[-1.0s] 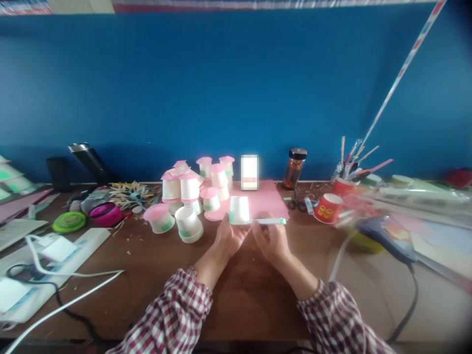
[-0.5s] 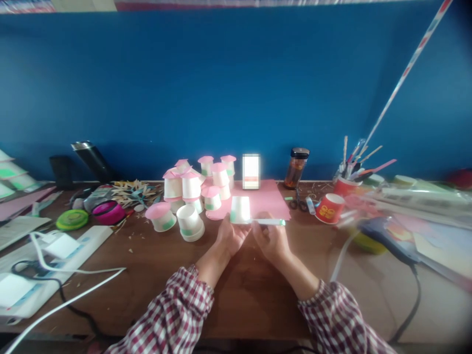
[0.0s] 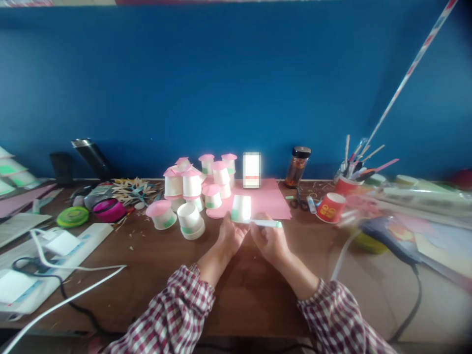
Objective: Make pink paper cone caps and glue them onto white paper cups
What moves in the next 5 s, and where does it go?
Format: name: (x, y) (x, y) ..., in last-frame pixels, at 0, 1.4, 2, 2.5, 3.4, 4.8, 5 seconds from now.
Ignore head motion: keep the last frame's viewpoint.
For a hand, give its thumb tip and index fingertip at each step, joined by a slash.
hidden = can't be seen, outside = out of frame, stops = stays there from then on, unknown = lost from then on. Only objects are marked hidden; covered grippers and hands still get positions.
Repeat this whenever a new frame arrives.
white and green marker pen: (265, 223) (264, 222) (267, 221) (269, 219) (273, 216) (275, 215) (277, 214)
left hand: (232, 209)/(241, 206) (229, 209)/(238, 207) (230, 210)/(237, 206) (233, 210)/(238, 206) (241, 212)/(241, 207) stops
right hand: (253, 225)/(251, 222) (252, 223)/(251, 223) (254, 222)/(253, 224) (255, 221)/(254, 224) (259, 217)/(258, 222) stops

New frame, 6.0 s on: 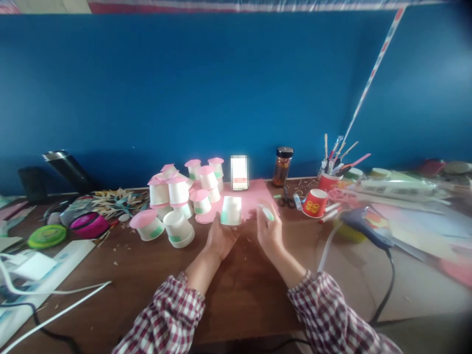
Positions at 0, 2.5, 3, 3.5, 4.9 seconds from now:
white paper cup with green print: (231, 210) (177, 226) stops
white and green marker pen: (267, 213) (258, 216) (257, 216) (247, 221) (242, 216)
right hand: (260, 208)/(256, 204) (259, 224)/(255, 204) (258, 224)/(253, 204) (254, 225)/(244, 209) unknown

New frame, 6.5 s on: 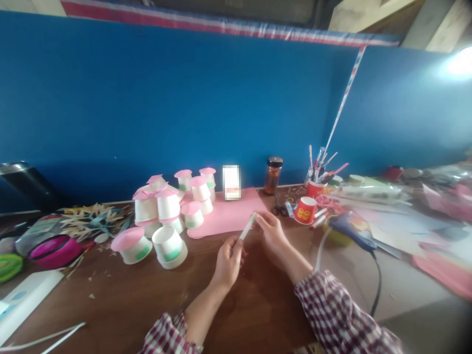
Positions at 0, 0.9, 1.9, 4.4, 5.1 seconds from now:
white and green marker pen: (246, 231) (245, 232) (288, 224) (290, 233) hidden
small green marker cap: (254, 217) (252, 220) (283, 220) (278, 221) hidden
left hand: (243, 239)/(245, 243) (242, 240)/(241, 252) (251, 248)/(249, 237) (258, 242)/(261, 236) (253, 242)/(257, 241)
right hand: (255, 215)/(255, 213) (253, 218)/(254, 220) (284, 224)/(286, 221) (242, 245)/(237, 245) (266, 190)/(276, 186)

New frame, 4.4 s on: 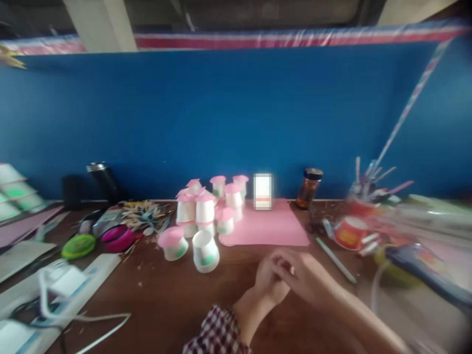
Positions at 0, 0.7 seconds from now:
right hand: (280, 263)/(274, 262) (302, 204)/(313, 200)

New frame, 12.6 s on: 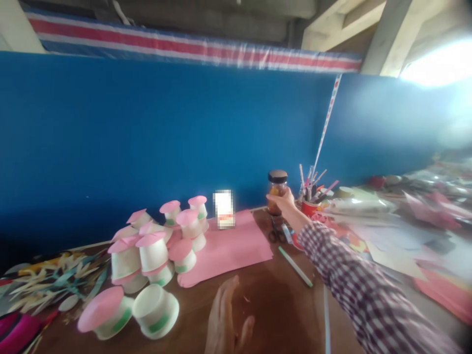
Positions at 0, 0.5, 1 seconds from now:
left hand: (244, 313)/(233, 282) (243, 311)/(235, 281) (239, 304)/(231, 277)
right hand: (267, 195)/(278, 189) (271, 198)/(283, 193) (277, 198)/(288, 193)

